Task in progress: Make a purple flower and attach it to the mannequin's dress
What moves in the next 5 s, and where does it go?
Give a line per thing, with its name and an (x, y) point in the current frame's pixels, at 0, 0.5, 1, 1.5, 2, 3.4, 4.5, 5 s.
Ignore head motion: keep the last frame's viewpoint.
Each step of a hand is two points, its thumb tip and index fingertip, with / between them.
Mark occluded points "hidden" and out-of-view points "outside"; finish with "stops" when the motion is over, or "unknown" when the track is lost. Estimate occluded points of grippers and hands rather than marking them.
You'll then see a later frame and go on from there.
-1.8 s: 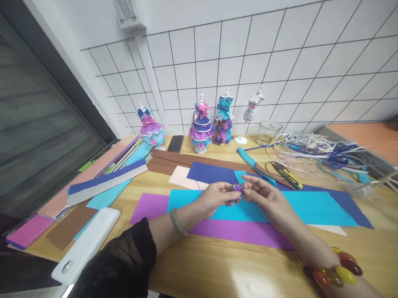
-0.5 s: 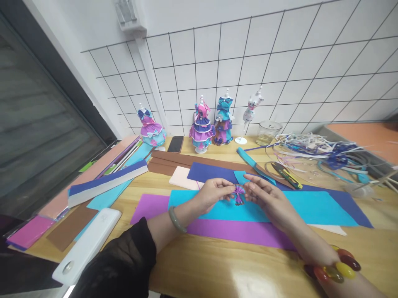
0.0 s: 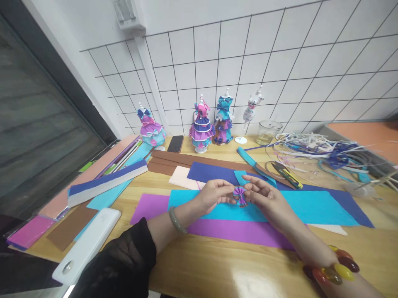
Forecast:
purple pleated paper flower: (240, 195) (240, 200) (242, 203) (236, 187) (238, 195) (233, 187) (238, 197) (234, 193)
left hand: (236, 187)/(236, 190) (243, 199)/(240, 197) (245, 202)/(241, 199) (235, 188)/(232, 183) (243, 199)/(240, 196) (234, 185)/(235, 184) (241, 194)/(242, 197) (242, 201)/(238, 184)
right hand: (246, 191)/(243, 177) (244, 189)/(241, 178) (245, 187)/(242, 178) (243, 190)/(241, 178) (242, 189)/(242, 178) (239, 193)/(240, 181) (242, 189)/(240, 191) (240, 190)/(235, 187)

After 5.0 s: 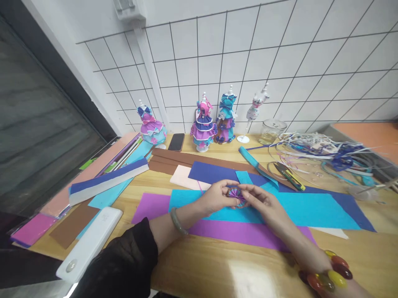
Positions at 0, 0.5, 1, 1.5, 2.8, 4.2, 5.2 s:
left hand: (245, 204)/(240, 185) (240, 206)/(241, 182) (241, 198)/(235, 178) (237, 195)/(234, 177) (239, 195)/(233, 175) (239, 199)/(236, 176) (236, 198)/(236, 176)
right hand: (243, 193)/(237, 189) (240, 195)/(238, 197) (243, 191)/(240, 193) (242, 191)/(239, 193) stops

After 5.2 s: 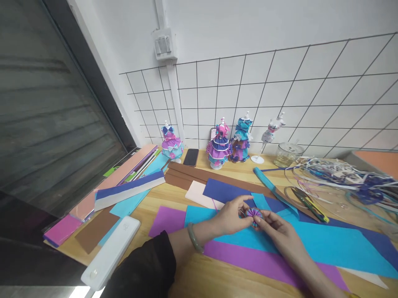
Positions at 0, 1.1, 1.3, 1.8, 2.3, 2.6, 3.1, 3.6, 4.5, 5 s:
purple pleated paper flower: (254, 216) (257, 211) (255, 212) (243, 176) (219, 161) (217, 159) (217, 157) (219, 157) stops
left hand: (254, 221)/(254, 198) (253, 211)/(247, 184) (231, 170)/(227, 163) (214, 154)/(214, 156) (215, 159)/(215, 163) (215, 159)/(214, 164) (211, 155)/(215, 163) (217, 158)/(214, 164) (218, 157)/(216, 162) (218, 158)/(218, 161)
right hand: (255, 218)/(254, 216) (261, 216)/(258, 212) (260, 216)/(255, 212) (245, 179)/(243, 173) (224, 162)/(225, 161) (221, 158)/(221, 158) (220, 156)/(223, 156) (219, 156)/(222, 155) (221, 158)/(225, 152) (220, 157)/(225, 152)

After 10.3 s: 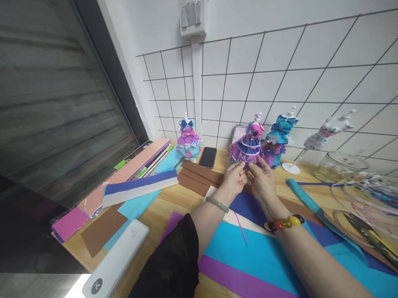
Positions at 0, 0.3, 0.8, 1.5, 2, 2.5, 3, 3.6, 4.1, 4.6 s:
purple pleated paper flower: (250, 162) (249, 162) (249, 162) (262, 161) (304, 168) (320, 173) (374, 175) (389, 192) (393, 192) (396, 196)
mini mannequin in pink, navy and purple tiered dress: (249, 144) (249, 144) (249, 145) (252, 147) (289, 156) (304, 159) (355, 156) (366, 172) (371, 174) (380, 178)
left hand: (246, 161)/(242, 168) (242, 161)/(241, 168) (239, 162)/(239, 168) (229, 161)/(236, 169) (231, 164)/(237, 172) (233, 165)/(237, 173) (235, 166)/(238, 174) (237, 167)/(239, 174) (239, 167)/(240, 175) (244, 169)/(243, 176)
right hand: (250, 164)/(257, 157) (250, 164)/(257, 158) (269, 158)/(271, 155) (261, 119)/(265, 126) (305, 124)/(308, 127) (325, 126)/(327, 132) outside outside outside unknown

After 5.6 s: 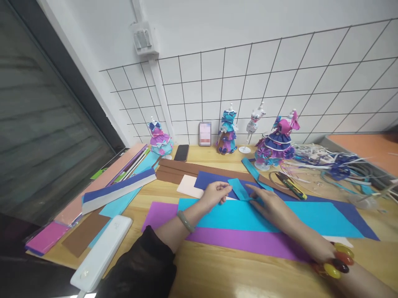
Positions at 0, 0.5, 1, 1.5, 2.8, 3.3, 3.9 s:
long narrow teal paper strip: (262, 191) (245, 194) (238, 184) (223, 185) (224, 189) (228, 190) (231, 188)
left hand: (232, 186)/(230, 188) (230, 186)/(229, 193) (211, 168)/(212, 169) (188, 160)/(188, 160) (195, 160)/(194, 161) (194, 159)/(194, 157) (222, 176)/(225, 180)
right hand: (252, 200)/(245, 185) (243, 202)/(237, 183) (259, 191)/(256, 183) (252, 202)/(245, 195) (243, 206)/(239, 195) (246, 205)/(240, 191) (243, 201)/(240, 188)

